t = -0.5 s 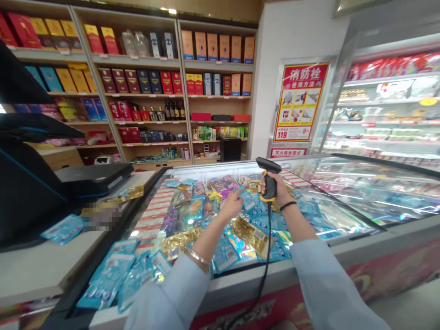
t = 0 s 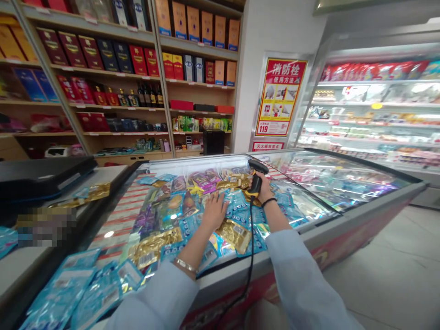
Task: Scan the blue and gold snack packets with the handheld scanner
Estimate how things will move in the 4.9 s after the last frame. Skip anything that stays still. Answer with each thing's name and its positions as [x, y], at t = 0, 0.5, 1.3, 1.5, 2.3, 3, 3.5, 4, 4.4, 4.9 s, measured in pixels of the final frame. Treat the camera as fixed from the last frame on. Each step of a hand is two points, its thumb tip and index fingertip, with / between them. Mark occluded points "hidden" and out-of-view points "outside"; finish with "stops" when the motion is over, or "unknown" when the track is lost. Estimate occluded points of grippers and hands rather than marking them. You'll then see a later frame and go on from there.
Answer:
black and yellow barcode scanner: [257, 178] [257, 179] [264, 179] [267, 187] [254, 223] [240, 232] [181, 238] [179, 249] [179, 252] [199, 249]
blue snack packet: [190, 225] [190, 225] [190, 225] [190, 225] [190, 225] [180, 208] [162, 196] [164, 195] [161, 193] [154, 190]
left hand: [228, 202]/[224, 194] [226, 203]/[224, 195] [231, 204]/[223, 194] [231, 201]/[222, 193] [190, 208]/[190, 206] [182, 216]/[180, 208] [166, 200]/[167, 195] [169, 198]/[171, 193] [165, 196]/[162, 186] [160, 192]/[141, 181]
right hand: [256, 171]/[254, 176] [256, 171]/[255, 176] [264, 173]/[260, 177] [267, 181]/[263, 185] [252, 217]/[249, 215] [236, 225]/[234, 221] [173, 234]/[174, 236] [171, 245]/[173, 245] [170, 249]/[172, 256] [195, 248]/[194, 241]

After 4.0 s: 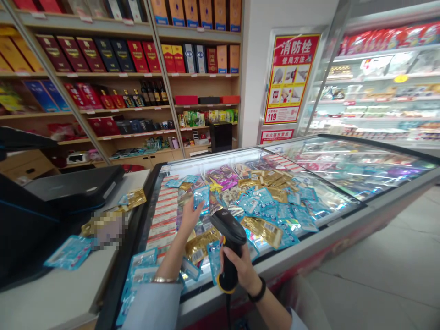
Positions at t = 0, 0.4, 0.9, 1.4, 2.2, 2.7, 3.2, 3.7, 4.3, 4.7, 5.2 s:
black and yellow barcode scanner: [231, 247] [231, 250] [248, 246] [307, 220] [306, 214] [305, 214] [276, 207] [223, 207] [226, 206] stops
blue snack packet: [201, 198] [199, 197] [193, 195] [266, 194] [260, 196] [263, 197] hidden hidden hidden hidden hidden
gold snack packet: [202, 244] [202, 244] [202, 244] [202, 244] [202, 244] [202, 244] [202, 244] [201, 243] [191, 207] [172, 195] [176, 195]
left hand: [203, 200]/[201, 194] [199, 198]/[193, 189] [195, 195]/[175, 185] [264, 201]/[250, 184] [264, 205]/[252, 192] [255, 197]/[248, 189] [191, 230]/[193, 215] [200, 246]/[199, 236] [188, 209]/[182, 207] [182, 198]/[178, 198] [186, 198]/[183, 199]
right hand: [226, 245]/[223, 244] [226, 249]/[224, 253] [247, 247]/[240, 239] [306, 215]/[299, 213] [306, 207]/[299, 211] [306, 207]/[299, 210] [276, 201]/[269, 203] [220, 201]/[220, 209] [224, 201]/[219, 204] stops

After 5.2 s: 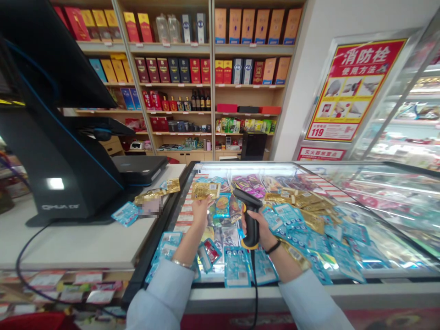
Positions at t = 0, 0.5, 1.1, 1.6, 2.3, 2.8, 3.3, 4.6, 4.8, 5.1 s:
black and yellow barcode scanner: [250, 216] [249, 218] [248, 221] [259, 216] [349, 247] [351, 244] [347, 245] [237, 218] [241, 213] [241, 211]
gold snack packet: [206, 191] [206, 190] [205, 191] [210, 188] [280, 207] [284, 207] [278, 208] stops
left hand: [213, 196]/[210, 196] [213, 195]/[209, 195] [214, 195]/[210, 194] [214, 194]/[211, 190] [281, 211]/[274, 202] [284, 212]/[275, 202] [282, 213]/[274, 203] [205, 260]/[206, 244] [210, 248]/[212, 236] [212, 256]/[212, 244]
right hand: [247, 211]/[243, 213] [246, 211]/[243, 213] [244, 213]/[243, 216] [259, 208]/[254, 214] [348, 234]/[338, 236] [350, 236]/[338, 235] [348, 236]/[337, 235] [233, 212]/[231, 216] [237, 206]/[235, 212] [239, 204]/[234, 208]

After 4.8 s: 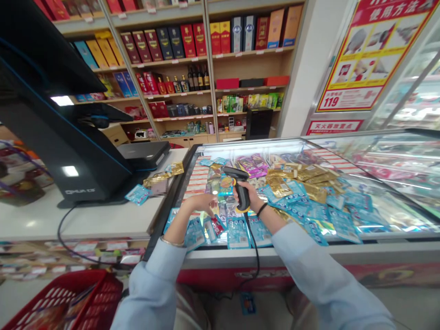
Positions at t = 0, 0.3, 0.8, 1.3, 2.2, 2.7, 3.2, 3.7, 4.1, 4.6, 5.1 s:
black and yellow barcode scanner: [241, 188] [241, 186] [242, 186] [243, 184] [237, 193] [247, 183] [330, 187] [343, 207] [344, 207] [303, 192] [230, 197]
blue snack packet with red picture: [214, 227] [213, 230] [212, 232] [211, 175] [206, 168] [193, 155] [260, 157] [289, 186] [286, 187] [288, 186] [290, 186]
blue snack packet: hidden hidden hidden hidden hidden hidden hidden hidden hidden [180, 216] [176, 225]
left hand: [214, 220]/[216, 210] [216, 226]/[216, 217] [209, 228]/[212, 220] [204, 174]/[204, 169] [197, 167]/[200, 164] [187, 162]/[190, 159] [256, 161]/[261, 159] [283, 192]/[288, 183] [285, 188]/[283, 178] [239, 171]/[239, 170] [179, 219]/[179, 209]
right hand: [237, 182]/[235, 187] [239, 180]/[235, 184] [239, 179]/[236, 183] [241, 180]/[237, 183] [230, 189]/[231, 191] [244, 177]/[240, 181] [327, 179]/[318, 181] [343, 197]/[331, 198] [346, 198]/[332, 197] [300, 188]/[292, 189] [226, 189]/[225, 191]

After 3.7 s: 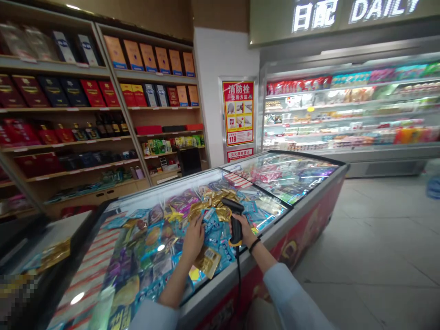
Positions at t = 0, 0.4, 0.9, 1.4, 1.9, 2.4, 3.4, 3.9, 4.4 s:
black and yellow barcode scanner: [236, 221] [235, 220] [202, 223] [137, 262] [145, 248] [146, 245] [140, 253] [140, 255] [143, 250]
blue snack packet: hidden hidden outside outside [107, 248] [115, 243] [108, 236] [110, 236] [102, 235]
left hand: [202, 225]/[205, 215] [200, 221]/[199, 211] [146, 225]/[148, 222] outside [106, 246]/[110, 240] [114, 254]/[120, 241] [115, 243]/[104, 230] [116, 245]/[110, 231] [108, 241]/[100, 227]
right hand: [232, 213]/[230, 216] [233, 213]/[230, 215] [197, 221]/[196, 223] [128, 254]/[131, 257] [137, 245]/[138, 249] [139, 241]/[141, 246] [128, 254]/[134, 255] [125, 257]/[132, 258] [132, 247]/[136, 248]

